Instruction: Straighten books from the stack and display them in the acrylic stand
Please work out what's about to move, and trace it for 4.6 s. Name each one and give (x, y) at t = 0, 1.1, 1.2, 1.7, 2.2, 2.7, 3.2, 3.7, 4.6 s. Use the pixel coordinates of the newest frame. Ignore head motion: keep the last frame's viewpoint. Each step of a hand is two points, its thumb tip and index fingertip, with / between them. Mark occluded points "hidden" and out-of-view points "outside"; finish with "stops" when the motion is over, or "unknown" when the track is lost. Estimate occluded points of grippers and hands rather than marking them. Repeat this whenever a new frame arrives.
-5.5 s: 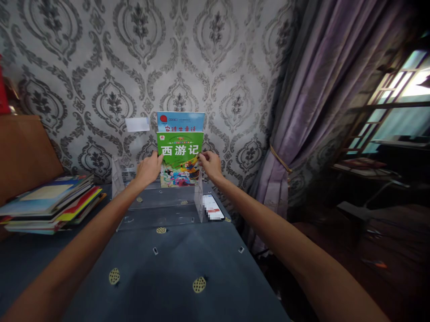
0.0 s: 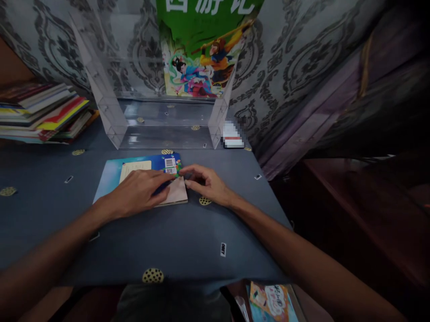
left hand: (170, 187)/(173, 181) (173, 187)/(168, 189) (172, 189)/(170, 186) (177, 204)/(169, 194) (174, 197)/(174, 193) (172, 188)/(168, 195) (176, 193)/(166, 198) (176, 192)/(180, 168) (173, 194)/(177, 193)
right hand: (184, 182)/(178, 174) (176, 180)/(175, 181) (175, 179)/(176, 182) (177, 179)/(177, 184) (181, 179)/(178, 176) (183, 183)/(180, 185) (181, 188)/(180, 190) (182, 186)/(184, 191) (181, 184)/(175, 183)

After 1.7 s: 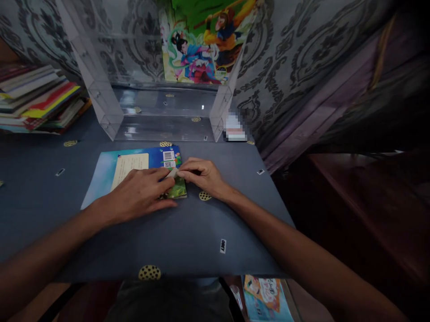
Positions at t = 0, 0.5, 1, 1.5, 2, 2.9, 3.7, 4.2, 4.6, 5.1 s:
left hand: (176, 199)/(168, 189) (173, 192)/(172, 188) (170, 183)/(166, 190) (174, 187)/(164, 193) (175, 187)/(179, 162) (171, 188)/(175, 188) (172, 189)/(174, 189) (169, 181)/(167, 185) (174, 198)/(173, 190) (174, 189)/(175, 188)
right hand: (176, 173)/(176, 178) (180, 173)/(178, 170) (182, 177)/(179, 179) (180, 183)/(178, 184) (181, 180)/(183, 185) (180, 178)/(174, 177) (181, 179)/(174, 178) (179, 180)/(175, 178) (179, 178)/(177, 184) (181, 175)/(180, 173)

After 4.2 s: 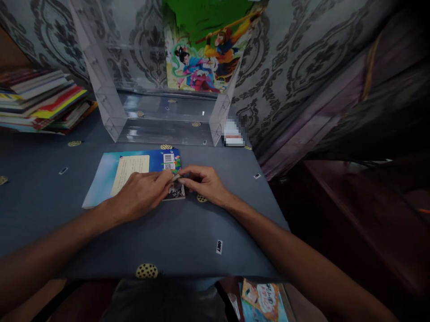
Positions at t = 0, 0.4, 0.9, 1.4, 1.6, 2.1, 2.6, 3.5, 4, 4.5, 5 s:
left hand: (169, 181)/(167, 185) (173, 198)/(172, 190) (173, 189)/(175, 188) (171, 180)/(168, 188) (172, 182)/(167, 190) (174, 183)/(170, 188) (173, 183)/(173, 184) (165, 183)/(182, 175) (174, 196)/(174, 190) (170, 189)/(170, 194) (166, 188)/(176, 186)

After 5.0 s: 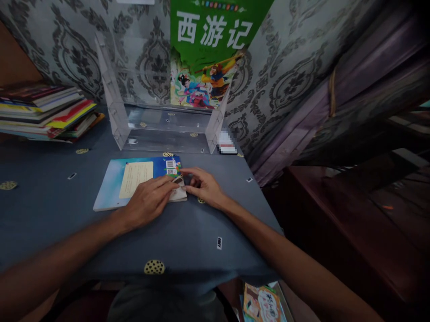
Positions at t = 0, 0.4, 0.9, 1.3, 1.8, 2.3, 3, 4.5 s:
left hand: (171, 189)/(179, 188) (174, 195)/(180, 191) (175, 197)/(180, 194) (176, 198)/(179, 197) (177, 196)/(177, 193) (178, 196)/(180, 190) (175, 191)/(180, 185) (111, 204)/(133, 188)
right hand: (181, 186)/(179, 176) (184, 196)/(180, 195) (185, 200)/(185, 204) (186, 201)/(188, 203) (189, 196)/(189, 196) (186, 193)/(183, 195) (187, 190)/(184, 193) (185, 194)/(180, 196)

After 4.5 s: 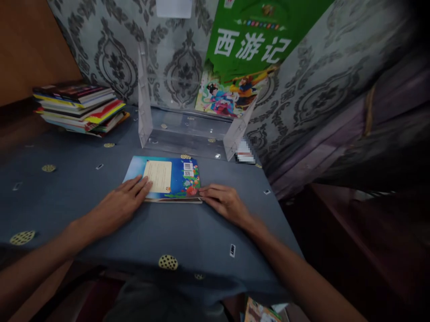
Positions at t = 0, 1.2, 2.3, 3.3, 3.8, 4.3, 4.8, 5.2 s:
blue picture book with a red carp on the cover: (163, 178) (162, 179) (162, 179) (162, 179) (161, 179) (157, 185) (150, 222) (152, 222)
left hand: (133, 197)/(152, 185) (179, 210)/(201, 204) (182, 205)/(196, 197) (164, 182)/(172, 178) (152, 165)/(157, 159) (145, 173)/(150, 167) (117, 256)/(132, 213) (119, 245)/(137, 224)
right hand: (202, 198)/(197, 198) (203, 199)/(199, 199) (204, 204)/(201, 206) (203, 210)/(194, 200) (199, 210)/(194, 202) (197, 211)/(195, 205) (202, 214)/(196, 202) (203, 216)/(194, 204)

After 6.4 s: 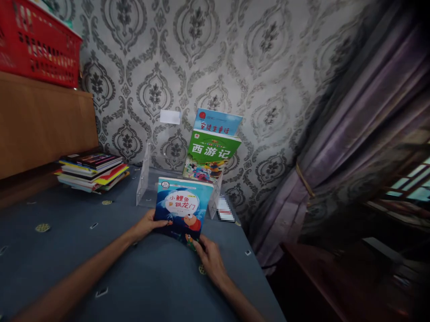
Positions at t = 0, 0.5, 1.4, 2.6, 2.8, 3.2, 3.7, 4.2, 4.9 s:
left hand: (170, 223)/(170, 220) (170, 224)/(172, 219) (171, 230)/(173, 221) (175, 236)/(176, 225) (173, 235)/(175, 223) (170, 230)/(173, 220) stops
right hand: (192, 241)/(193, 247) (193, 241)/(194, 249) (193, 243)/(195, 250) (197, 242)/(199, 247) (196, 242)/(199, 249) (193, 246)/(196, 251) (194, 246)/(200, 253) stops

